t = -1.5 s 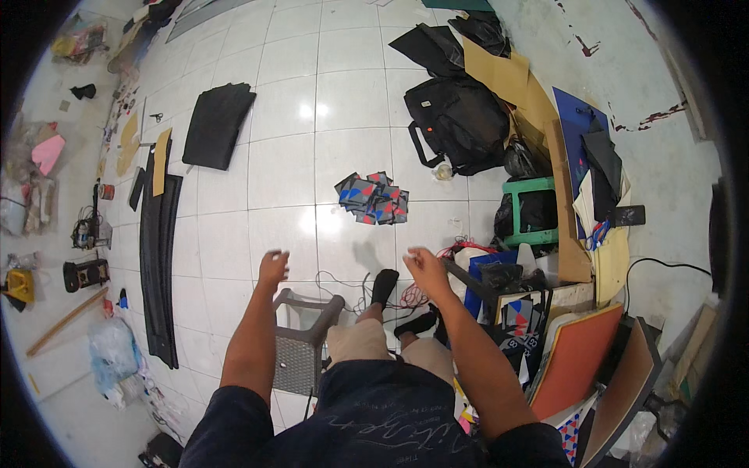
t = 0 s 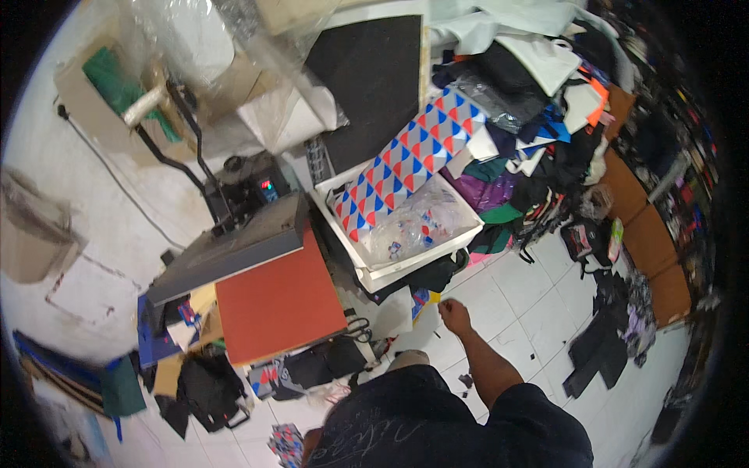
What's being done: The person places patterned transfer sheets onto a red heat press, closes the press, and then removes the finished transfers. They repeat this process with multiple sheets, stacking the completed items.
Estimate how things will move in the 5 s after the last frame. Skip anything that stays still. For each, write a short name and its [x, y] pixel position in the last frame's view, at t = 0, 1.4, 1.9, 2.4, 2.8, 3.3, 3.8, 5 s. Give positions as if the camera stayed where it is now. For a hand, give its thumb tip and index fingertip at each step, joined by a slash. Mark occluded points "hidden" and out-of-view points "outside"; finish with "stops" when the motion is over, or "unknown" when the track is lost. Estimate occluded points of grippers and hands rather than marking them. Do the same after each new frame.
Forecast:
black fabric square: hidden hidden hidden [304, 363] [252, 343] [243, 332] stops
black fabric square: hidden hidden hidden [306, 360] [271, 339] [279, 321] [278, 321] [272, 322]
left hand: [322, 428]/[323, 424] [311, 392]/[302, 388] [322, 373]/[298, 364] [302, 368]/[308, 368] [253, 345]/[254, 348] [241, 329]/[234, 321] [240, 330]/[235, 318] [229, 352]/[225, 346]
right hand: [436, 305]/[439, 308] [355, 372]/[347, 345] [357, 370]/[359, 351] [308, 371]/[327, 350] [284, 337]/[292, 336] [293, 318]/[301, 311] [295, 319]/[302, 311] [334, 363]/[341, 357]

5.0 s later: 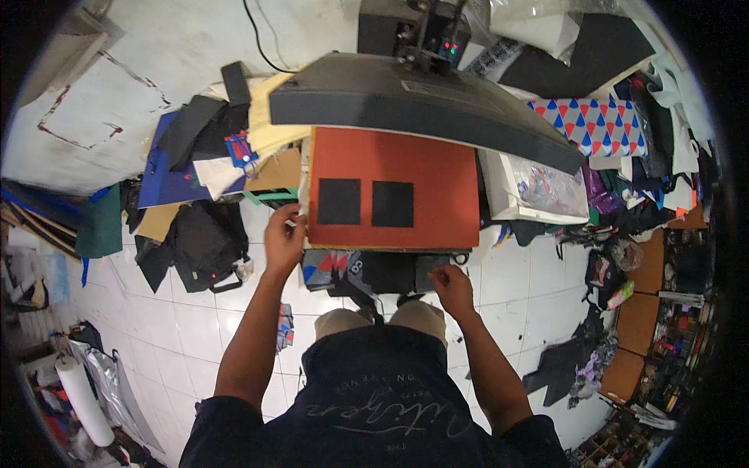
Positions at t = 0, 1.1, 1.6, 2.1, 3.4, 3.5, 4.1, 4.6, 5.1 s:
black fabric square: [432, 273] [462, 233] [435, 205] [438, 205] [447, 205] stops
left hand: [301, 221]/[297, 211] [403, 237]/[392, 211] [407, 236]/[393, 210] [407, 236]/[395, 208] [361, 340]/[354, 330] [353, 363]/[345, 356] [353, 343]/[345, 339] [398, 305]/[392, 301] [439, 279]/[435, 270]
right hand: [431, 276]/[437, 271] [467, 245]/[469, 234] [442, 212]/[449, 204] [444, 214]/[453, 203] [433, 294]/[431, 278] [430, 291]/[427, 276] [434, 286]/[435, 282] [441, 276]/[444, 270] [460, 271]/[457, 272]

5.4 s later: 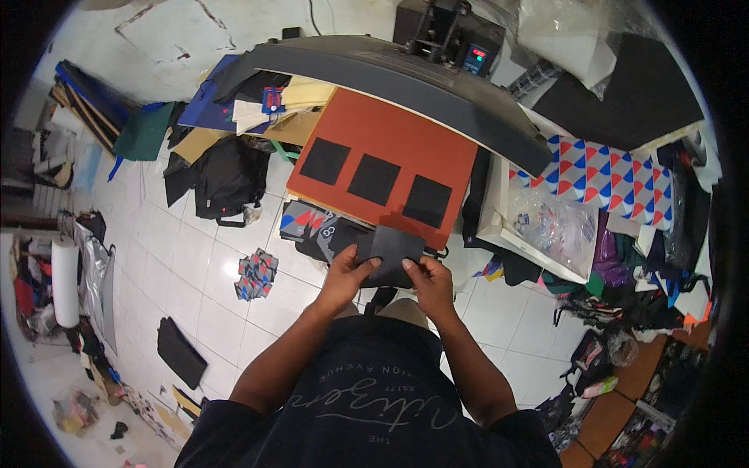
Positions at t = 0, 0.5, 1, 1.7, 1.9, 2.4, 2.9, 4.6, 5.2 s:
black fabric square: [397, 256] [376, 238] [302, 212] [348, 123] [363, 123] [367, 124] [346, 120] stops
black fabric square: hidden [327, 243] [284, 219] [241, 194] [239, 205] [240, 212] [247, 207] [393, 140] [396, 137]
black fabric square: hidden hidden hidden [234, 198] [234, 209] [235, 217] [239, 211] [284, 268] [299, 254]
left hand: [376, 262]/[378, 254] [336, 248]/[340, 240] [287, 214]/[295, 202] [244, 207]/[247, 197] [242, 218]/[244, 209] [242, 225]/[245, 218] [251, 219]/[254, 210] [287, 271]/[284, 260] [296, 257]/[296, 248]
right hand: [407, 263]/[408, 268] [390, 237]/[394, 246] [341, 234]/[324, 216] [359, 123]/[375, 121] [373, 123]/[387, 117] [378, 124]/[391, 119] [342, 123]/[360, 121] [404, 141]/[415, 131] [406, 135]/[417, 125]

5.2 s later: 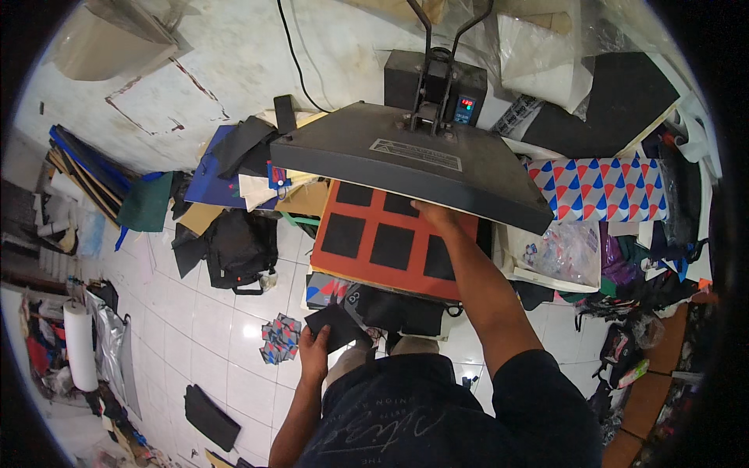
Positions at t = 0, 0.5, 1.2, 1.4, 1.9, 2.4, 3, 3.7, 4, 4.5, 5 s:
black fabric square: [332, 328] [378, 303] [448, 217] [443, 222] [447, 217] [446, 216] [451, 209] stops
left hand: [328, 329]/[325, 320] [371, 303]/[373, 293] [327, 346]/[324, 341] [305, 371]/[303, 370] [305, 360]/[303, 358] [304, 371]/[302, 370] [310, 366]/[307, 364] [311, 361]/[308, 355] [417, 330]/[417, 309] [452, 293]/[447, 268] [451, 297]/[447, 278]
right hand: [409, 198]/[417, 185] [393, 307]/[398, 305] [466, 213]/[468, 215] [464, 214]/[468, 206] [454, 207]/[469, 194] [454, 203]/[468, 194] [472, 204]/[482, 199] [482, 346]/[485, 346] [476, 342]/[479, 338] [557, 269]/[558, 264] [517, 257]/[518, 250]

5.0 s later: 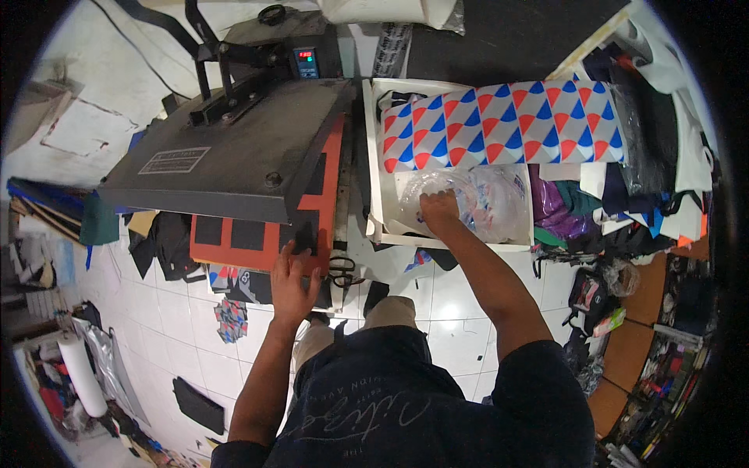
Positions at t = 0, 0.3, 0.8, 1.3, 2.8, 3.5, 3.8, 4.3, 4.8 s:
bunch of small logo transfers: [424, 213] [424, 213] [421, 214] [420, 211] [141, 289] [135, 301] [138, 297] [149, 297] [158, 289]
small blue logo transfer: hidden hidden hidden hidden hidden [181, 280] [185, 284] [196, 292] [207, 292]
left hand: [316, 272]/[308, 252] [310, 310]/[304, 297] [302, 308]/[300, 300] [310, 322]/[308, 313] [197, 282]/[206, 276] [182, 279]/[194, 280] [187, 280]/[194, 279] [196, 288]/[204, 285] [204, 284]/[212, 283]
right hand: [425, 212]/[426, 203] [430, 206]/[427, 199] [424, 214]/[424, 205] [429, 206]/[429, 199] [199, 291]/[197, 277] [192, 288]/[193, 281] [194, 291]/[191, 284] [199, 292]/[203, 284] [212, 287]/[220, 286]

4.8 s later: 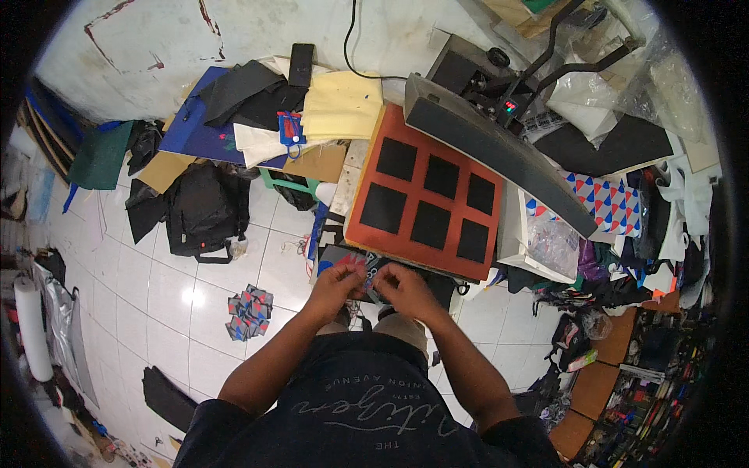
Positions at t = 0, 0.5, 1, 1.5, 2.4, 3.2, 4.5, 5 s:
bunch of small logo transfers: [353, 269] [336, 281] [335, 281] [333, 287] [334, 289] [373, 288] [369, 328] [360, 324]
small blue logo transfer: [371, 283] [393, 223] stops
small blue logo transfer: hidden hidden hidden hidden hidden [377, 282] [439, 241] [431, 236]
left hand: [360, 272]/[363, 273] [333, 274]/[337, 278] [330, 279]/[333, 281] [331, 279]/[335, 283] [330, 283]/[334, 282] [370, 278]/[379, 274] [369, 314]/[373, 310] [359, 312]/[363, 308]
right hand: [378, 278]/[381, 278] [399, 219]/[404, 219] [398, 221]/[403, 221] [397, 221]/[402, 220] [415, 228]/[420, 227] [390, 281]/[388, 272] [443, 244]/[444, 244] [437, 234]/[440, 233]

